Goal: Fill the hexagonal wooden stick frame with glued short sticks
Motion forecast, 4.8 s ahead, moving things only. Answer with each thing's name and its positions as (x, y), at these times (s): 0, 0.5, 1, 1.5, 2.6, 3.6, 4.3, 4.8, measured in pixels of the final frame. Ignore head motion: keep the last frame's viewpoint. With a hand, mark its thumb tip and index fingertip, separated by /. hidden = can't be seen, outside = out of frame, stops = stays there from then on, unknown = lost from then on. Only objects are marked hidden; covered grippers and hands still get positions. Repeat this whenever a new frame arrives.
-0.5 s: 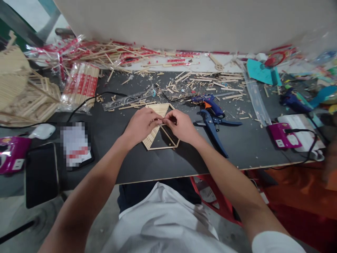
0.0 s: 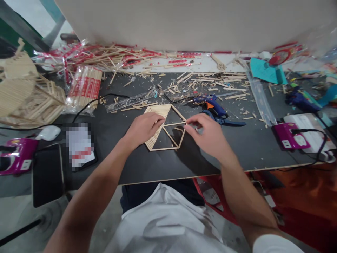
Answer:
blue cutting shears: (217, 121) (217, 121) (221, 132) (184, 124) (172, 124) stops
short wooden stick piece: (164, 119) (162, 117) (163, 116) (164, 116) (161, 115) stops
right hand: (187, 126)/(187, 125) (218, 145)/(232, 124) (224, 143)/(225, 128) (186, 138)/(187, 142) (175, 136)/(179, 137) (173, 135)/(178, 137) (172, 133)/(179, 138) (172, 132)/(179, 137)

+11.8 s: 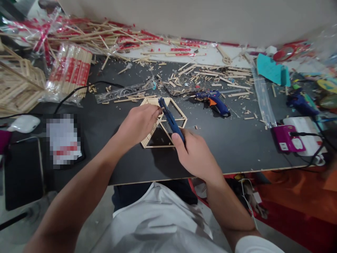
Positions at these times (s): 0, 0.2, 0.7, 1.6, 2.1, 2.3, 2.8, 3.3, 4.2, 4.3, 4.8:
blue cutting shears: (172, 122) (170, 121) (169, 121) (167, 120) (169, 120) (175, 117) (219, 126) stops
short wooden stick piece: hidden hidden hidden hidden (160, 108) (164, 111) (165, 111) (163, 112) (165, 114) (165, 114) (151, 105)
left hand: (158, 111)/(158, 119) (157, 112)/(157, 119) (157, 111)/(155, 121) (157, 111)/(152, 122) (159, 110)/(155, 123) (164, 111)/(162, 121) (165, 115)/(166, 115) (163, 114)/(163, 114) (163, 116)/(165, 116) (163, 117)/(166, 116) (150, 107)/(152, 112)
right hand: (173, 133)/(174, 142) (171, 132)/(173, 141) (170, 130)/(172, 139) (168, 131)/(172, 138) (169, 131)/(171, 136) (177, 129)/(176, 138) (214, 135)/(227, 126) (216, 131)/(221, 120) (167, 114)/(167, 118) (167, 114)/(168, 119) (200, 101)/(207, 98)

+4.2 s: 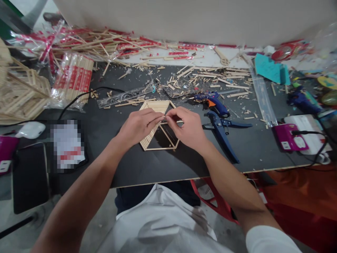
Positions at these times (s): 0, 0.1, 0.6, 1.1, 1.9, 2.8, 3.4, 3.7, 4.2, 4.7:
blue hot glue gun: (214, 100) (214, 100) (210, 100) (216, 88) (184, 104) (184, 105) (188, 105) (189, 105) (201, 103) (202, 102)
short wooden stick piece: (165, 117) (165, 117) (151, 108) (142, 110) (143, 113) (143, 113) (143, 112) (144, 112) (159, 109) (162, 118)
left hand: (163, 119)/(165, 118) (163, 120)/(165, 119) (150, 110)/(152, 115) (145, 107)/(145, 108) (149, 107)/(149, 112) (148, 109)/(148, 111) (147, 109)/(148, 112) (148, 109)/(149, 112) (158, 108)/(160, 112) (165, 115)/(162, 122)
right hand: (167, 117)/(167, 121) (167, 117)/(168, 121) (199, 102)/(206, 99) (209, 100)/(219, 92) (186, 113)/(184, 105) (186, 114)/(184, 107) (191, 113)/(187, 107) (192, 114)/(187, 108) (195, 107)/(203, 101) (163, 120)/(162, 118)

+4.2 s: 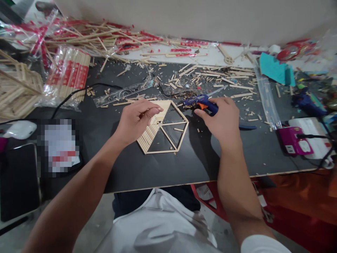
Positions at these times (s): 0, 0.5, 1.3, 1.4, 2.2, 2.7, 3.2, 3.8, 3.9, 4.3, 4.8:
short wooden stick piece: (161, 110) (163, 120) (162, 122) (161, 121) stops
left hand: (159, 108)/(161, 113) (167, 116)/(163, 123) (160, 118)/(158, 120) (156, 115)/(154, 118) (153, 116)/(152, 117) stops
right hand: (197, 107)/(207, 102) (165, 122)/(163, 120) (165, 122)/(165, 125) (167, 120)/(164, 124) (164, 120)/(161, 123) (164, 120)/(160, 122) (163, 119)/(159, 120) (161, 119)/(158, 120) (161, 119)/(159, 120) (167, 119)/(162, 119) (163, 120)/(161, 119)

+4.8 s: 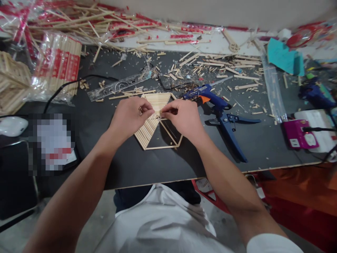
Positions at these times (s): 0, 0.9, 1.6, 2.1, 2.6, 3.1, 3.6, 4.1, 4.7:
left hand: (153, 112)/(151, 113) (158, 114)/(153, 116) (139, 99)/(143, 98) (141, 101)/(143, 99) (150, 110)/(148, 105) (151, 115)/(150, 109) (149, 107)/(146, 96) (148, 111)/(143, 101) (144, 106)/(144, 101)
right hand: (163, 114)/(160, 113) (167, 115)/(161, 117) (171, 122)/(171, 123) (171, 116)/(166, 119) (165, 118)/(161, 118) (164, 120)/(161, 121) (168, 117)/(164, 118) (164, 122)/(162, 123) (167, 118)/(164, 116)

